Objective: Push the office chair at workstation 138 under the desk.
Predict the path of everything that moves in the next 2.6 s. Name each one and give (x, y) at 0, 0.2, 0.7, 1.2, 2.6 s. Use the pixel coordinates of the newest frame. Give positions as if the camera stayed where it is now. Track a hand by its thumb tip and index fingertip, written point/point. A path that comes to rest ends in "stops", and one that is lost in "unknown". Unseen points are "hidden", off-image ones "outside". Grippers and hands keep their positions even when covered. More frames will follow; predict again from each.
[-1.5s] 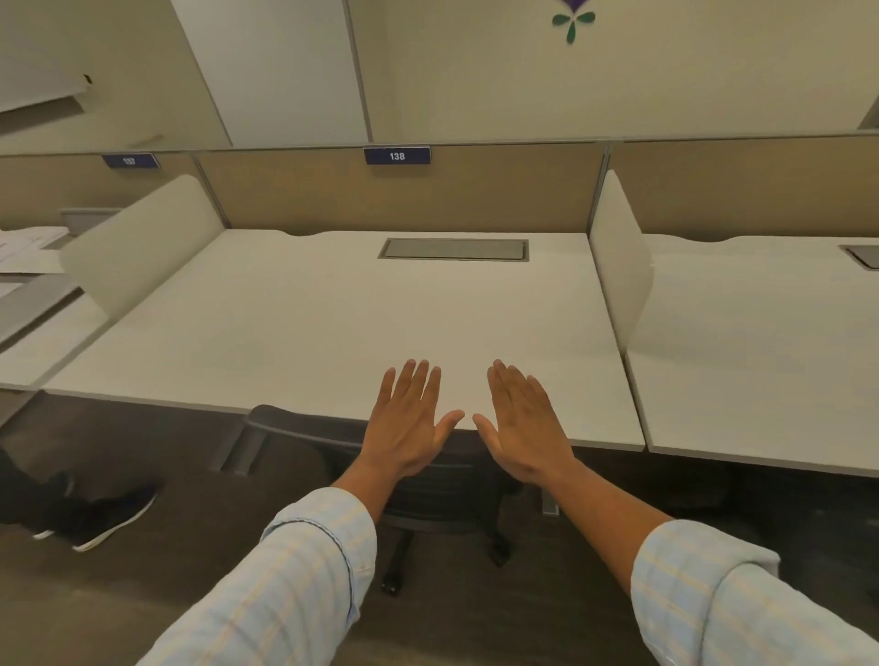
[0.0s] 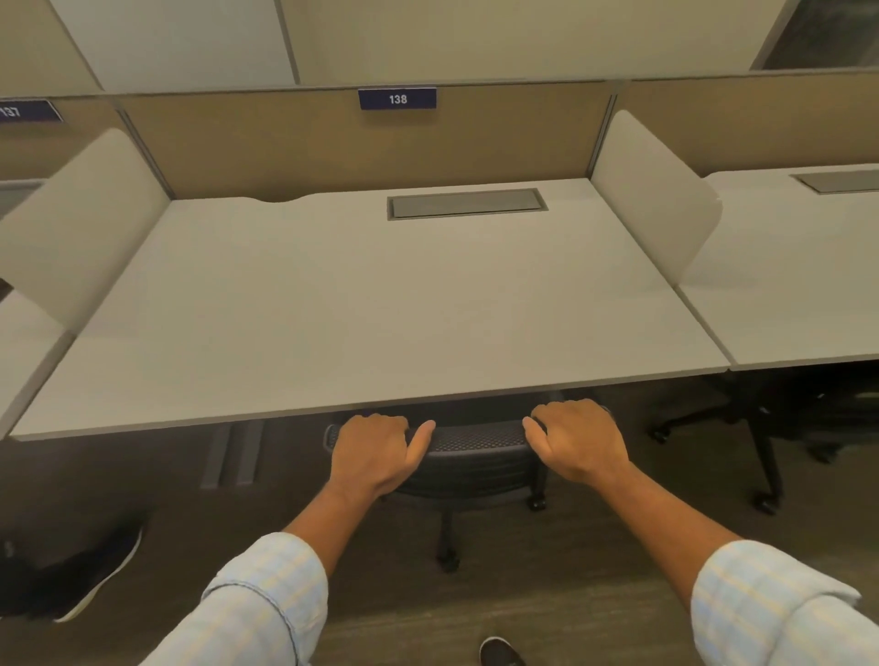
black mesh office chair: (467, 467) (436, 481) (382, 486) (352, 481) (373, 450)
left hand: (430, 422)/(394, 457) (402, 433)/(363, 464) (349, 441)/(307, 474) (317, 436)/(280, 466) (326, 414)/(293, 444)
right hand: (526, 415)/(551, 440) (500, 432)/(521, 456) (454, 435)/(475, 459) (427, 427)/(447, 452) (429, 400)/(451, 423)

